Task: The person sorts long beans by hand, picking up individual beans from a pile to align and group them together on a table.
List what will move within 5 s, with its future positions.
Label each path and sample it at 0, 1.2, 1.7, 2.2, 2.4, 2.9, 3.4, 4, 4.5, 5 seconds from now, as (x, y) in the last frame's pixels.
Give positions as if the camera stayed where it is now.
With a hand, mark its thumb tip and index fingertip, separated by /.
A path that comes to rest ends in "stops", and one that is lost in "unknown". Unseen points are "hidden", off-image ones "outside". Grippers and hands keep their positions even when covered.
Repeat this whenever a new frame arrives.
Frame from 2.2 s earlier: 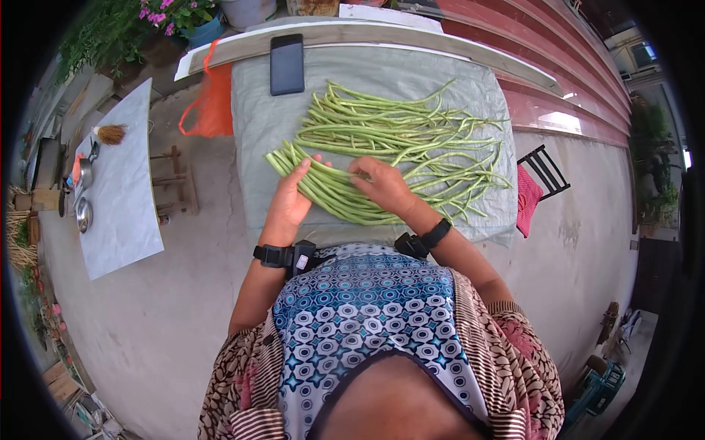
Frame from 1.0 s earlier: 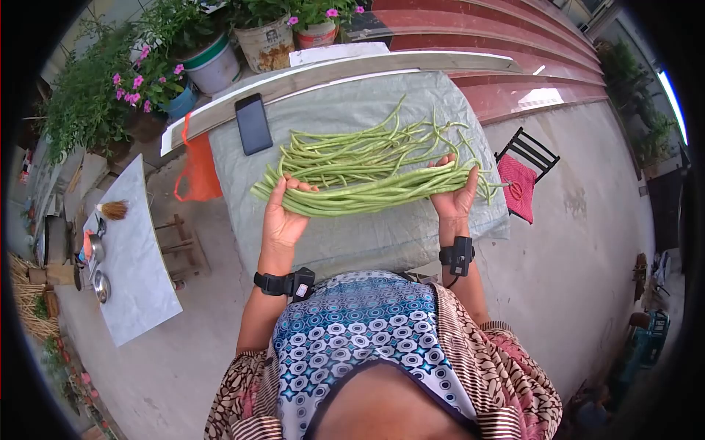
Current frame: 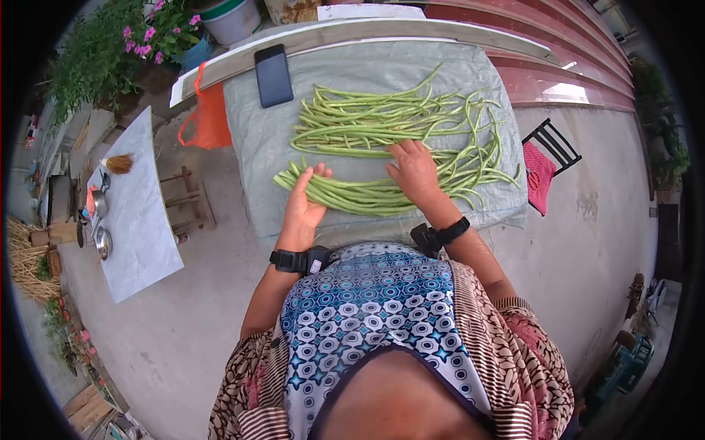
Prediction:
bunch of long green beans: (369, 198) (369, 202) (355, 200) (376, 159) (398, 138) (397, 139) (386, 143) (376, 148) (376, 148) hidden
left hand: (309, 170)/(310, 169) (311, 173)/(314, 168) (316, 169)/(317, 160) (320, 120)/(324, 119) (344, 97)/(352, 92) (304, 116)/(310, 116) (311, 120)/(311, 118) (279, 155)/(266, 149) (315, 176)/(326, 179) (305, 179)/(317, 186)
right hand: (390, 163)/(389, 151) (363, 168)/(365, 162) (356, 183)/(355, 175) (394, 219)/(381, 219) (466, 169)/(423, 150) (524, 134)/(498, 116) (493, 131)/(481, 133) (406, 179)/(405, 167) (392, 181)/(390, 170) (399, 204)/(393, 197)

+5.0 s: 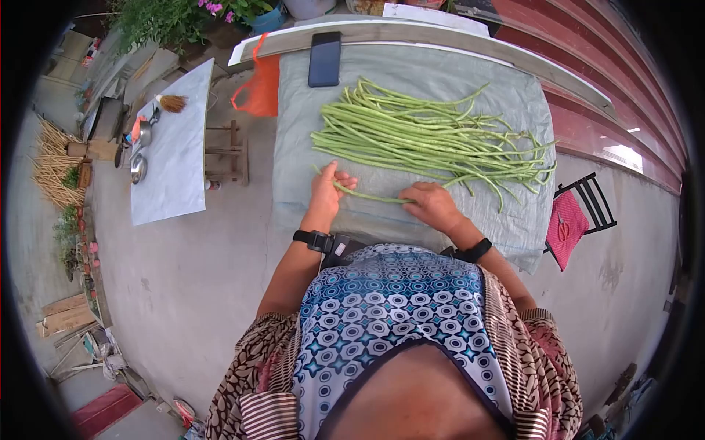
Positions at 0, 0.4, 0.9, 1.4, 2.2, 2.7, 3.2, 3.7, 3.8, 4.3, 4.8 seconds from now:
bunch of long green beans: (388, 200) (394, 202) (389, 201) (395, 201) (385, 198) (383, 196) (372, 187) stops
left hand: (330, 160)/(340, 169) (326, 161)/(339, 165) (323, 161)/(340, 168) (329, 161)/(340, 167) (327, 162)/(337, 162) (331, 162)/(329, 158) (324, 157)/(333, 152) (329, 157)/(339, 153) (327, 156)/(339, 151) (325, 154)/(335, 147) (325, 158)/(334, 156)
right hand: (408, 206)/(404, 198) (408, 178)/(407, 171) (406, 201)/(406, 195) (407, 177)/(407, 169) (389, 171)/(382, 159) (385, 166)/(384, 160) (385, 182)/(386, 178) (389, 154)/(389, 148) (385, 157)/(385, 151) (390, 182)/(388, 177) (379, 155)/(378, 147)

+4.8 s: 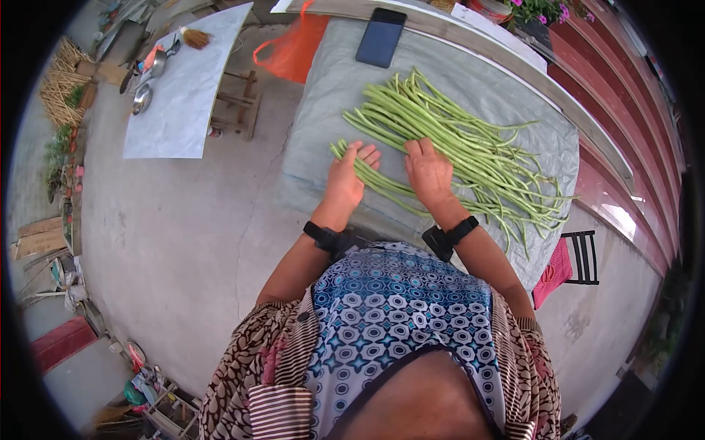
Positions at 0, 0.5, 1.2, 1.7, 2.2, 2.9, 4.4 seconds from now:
bunch of long green beans: (397, 191) (395, 185) (407, 192) (408, 193) (404, 189) (421, 201) (418, 192)
left hand: (351, 143)/(361, 143) (346, 144)/(356, 138) (358, 138)/(366, 138) (355, 137)/(364, 133) (362, 132)/(375, 127) (363, 136)/(376, 133) (360, 137)/(362, 142)
right hand: (408, 157)/(411, 149) (409, 181)/(412, 172) (433, 131)/(437, 119) (439, 133)/(443, 128) (415, 170)/(416, 165) (527, 166)/(533, 161) (449, 147)/(451, 130)

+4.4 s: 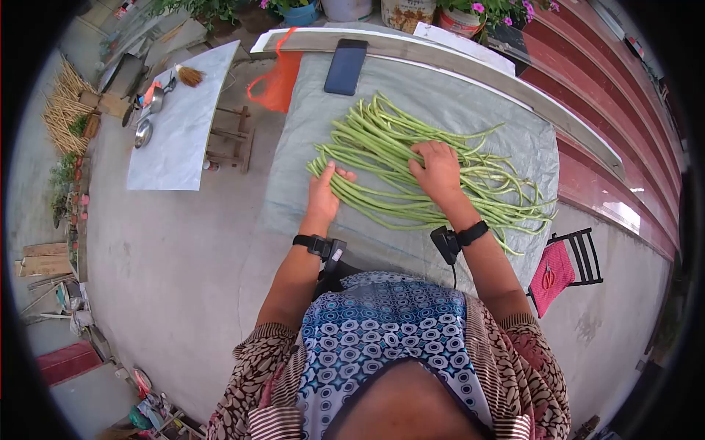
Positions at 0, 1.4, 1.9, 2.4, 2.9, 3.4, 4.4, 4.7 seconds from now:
bunch of long green beans: (391, 209) (367, 192) (369, 190) (366, 188) (374, 196) (400, 202) (392, 201) (388, 197)
left hand: (331, 162)/(334, 167) (338, 156)/(352, 144) (338, 153)/(351, 141) (338, 152)/(349, 143) (337, 150)/(344, 155) (336, 149)/(340, 156) (341, 150)/(350, 152) (337, 152)/(347, 153)
right hand: (414, 162)/(415, 145) (368, 191)/(375, 181) (375, 192)/(380, 188) (376, 197)/(380, 191) (390, 209)/(391, 195) (502, 229)/(505, 220) (412, 183)/(415, 175) (410, 193)/(412, 187)

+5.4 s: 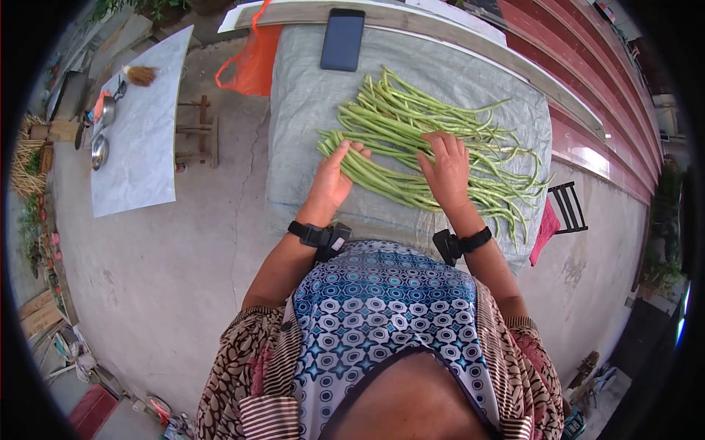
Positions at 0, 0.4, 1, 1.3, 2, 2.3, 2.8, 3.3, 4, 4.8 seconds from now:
bunch of long green beans: (405, 189) (405, 188) (401, 187) (402, 185) (442, 170) (469, 173) (464, 146) (463, 138) (458, 133) hidden
left hand: (345, 143)/(351, 142) (346, 142)/(354, 138) (344, 141)/(357, 138) (349, 144)/(357, 139) (387, 121)/(391, 112) (450, 120)/(459, 108) (390, 100)/(395, 102) (383, 98)/(389, 99) (352, 86)/(336, 86) (398, 153)/(405, 143)
right hand: (422, 156)/(425, 141) (422, 151)/(422, 139) (415, 190)/(417, 182) (417, 170)/(421, 163) (435, 225)/(428, 221) (498, 204)/(475, 166) (504, 176)/(513, 151) (544, 165)/(535, 161) (466, 170)/(468, 160) (475, 200)/(478, 186)

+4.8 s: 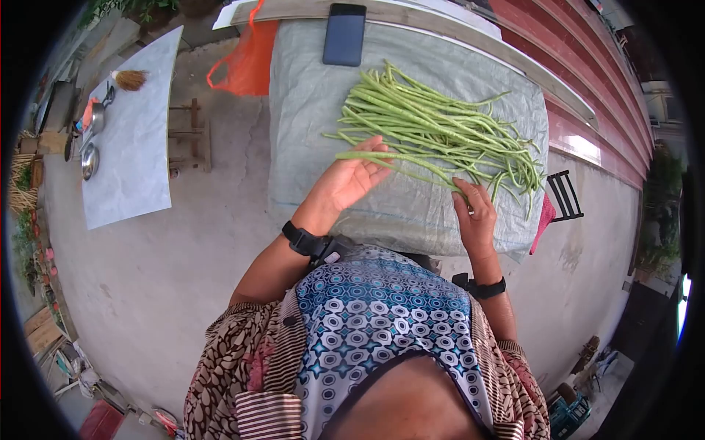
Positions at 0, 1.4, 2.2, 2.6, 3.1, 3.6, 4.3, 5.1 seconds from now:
small bunch of long green beans: (419, 167) (409, 196) (400, 206) (394, 199) (389, 198) (387, 193) (388, 191) (384, 185)
left hand: (371, 150)/(379, 138) (338, 152)/(345, 165) (334, 157)/(346, 160) (335, 156)/(348, 157) (335, 157)/(347, 159) (345, 157)/(361, 153) (349, 155)/(362, 150) (348, 149)/(363, 148)
right hand: (455, 196)/(457, 181) (478, 191)/(480, 187) (506, 199)/(505, 180) (404, 168)/(403, 145) (401, 171)/(400, 159) (394, 185)/(397, 180) (394, 183)/(395, 178) (390, 181)/(391, 171)

